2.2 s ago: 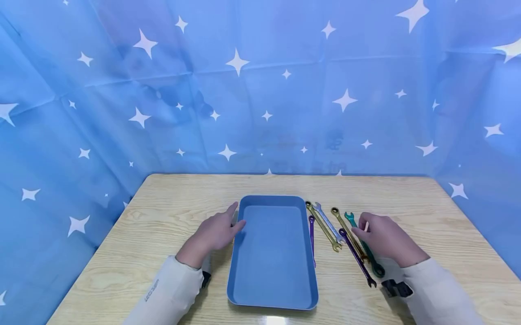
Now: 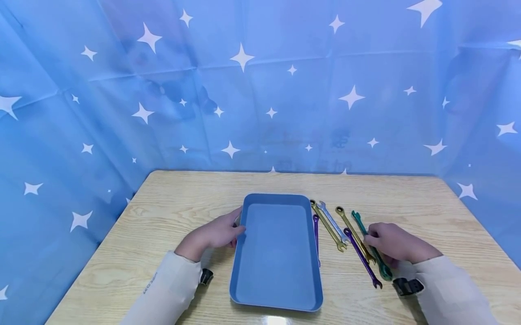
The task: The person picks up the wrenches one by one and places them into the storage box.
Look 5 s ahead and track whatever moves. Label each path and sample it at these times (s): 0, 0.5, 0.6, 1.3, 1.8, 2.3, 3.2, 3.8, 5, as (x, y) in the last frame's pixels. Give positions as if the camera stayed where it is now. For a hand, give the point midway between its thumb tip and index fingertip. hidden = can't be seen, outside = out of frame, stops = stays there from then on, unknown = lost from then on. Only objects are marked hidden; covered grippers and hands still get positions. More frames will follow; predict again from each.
green wrench: (371, 245) (374, 243) (374, 243) (373, 235) (364, 223) (356, 222) (347, 225) (337, 228) (293, 233)
right hand: (375, 245) (378, 241) (378, 241) (377, 235) (371, 222) (361, 221) (351, 225) (341, 229) (294, 230)

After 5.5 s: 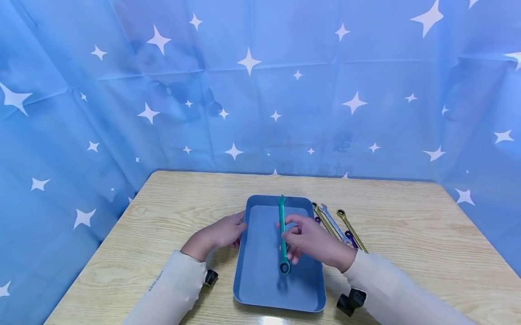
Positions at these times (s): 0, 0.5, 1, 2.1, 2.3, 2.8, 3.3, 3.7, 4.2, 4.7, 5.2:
green wrench: (283, 234) (274, 233) (261, 239) (255, 243) (255, 243) (251, 243) stops
right hand: (285, 233) (276, 232) (266, 236) (260, 244) (260, 245) (259, 247) (259, 246) (259, 234) (282, 214) (308, 212) (329, 214)

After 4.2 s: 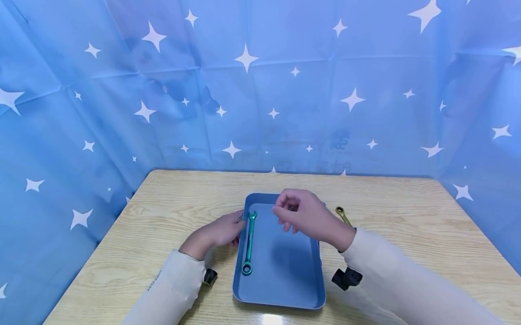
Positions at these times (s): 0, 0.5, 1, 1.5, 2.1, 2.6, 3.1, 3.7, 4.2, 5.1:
right hand: (281, 212) (306, 210) (328, 212) (339, 216) (355, 222) (360, 226) (360, 232) (360, 237) stops

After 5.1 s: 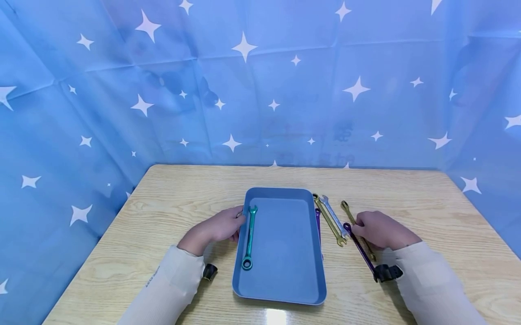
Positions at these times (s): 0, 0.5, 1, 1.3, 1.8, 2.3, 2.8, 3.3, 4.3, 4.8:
gold wrench: (358, 230) (361, 230) (360, 230) (361, 226) (358, 216) (353, 209) (346, 208) (339, 207) (328, 213) (320, 217)
right hand: (363, 233) (364, 232) (365, 232) (365, 227) (364, 216) (360, 209) (353, 209) (340, 208) (327, 208) (320, 212)

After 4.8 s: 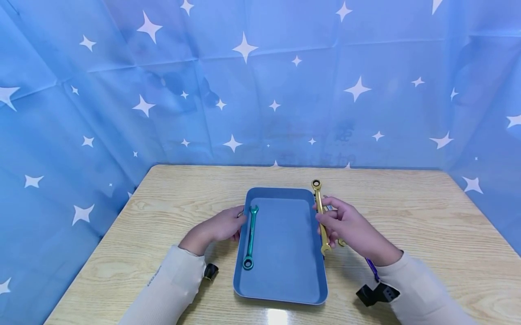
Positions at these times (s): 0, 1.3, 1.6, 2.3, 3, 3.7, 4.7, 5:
gold wrench: (321, 217) (309, 224) (305, 226) (289, 230) (278, 236) (272, 239) (266, 240) (264, 241)
right hand: (321, 212) (311, 220) (307, 221) (291, 228) (282, 232) (276, 236) (271, 236) (269, 237)

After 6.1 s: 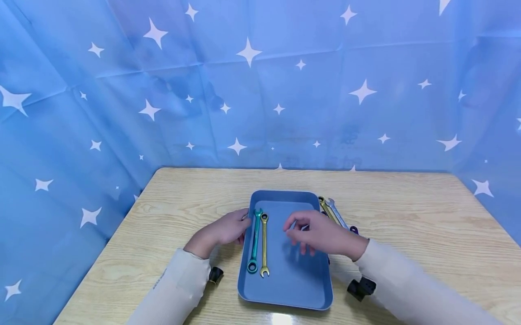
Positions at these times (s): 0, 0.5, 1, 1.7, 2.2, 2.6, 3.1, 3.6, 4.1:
small purple wrench: (324, 232) (324, 232) (324, 232) (324, 232) (329, 242) (332, 243) (334, 243) stops
right hand: (291, 234) (321, 215) (344, 221) (335, 232) (332, 235) (339, 238) (339, 238) (342, 237) (344, 237)

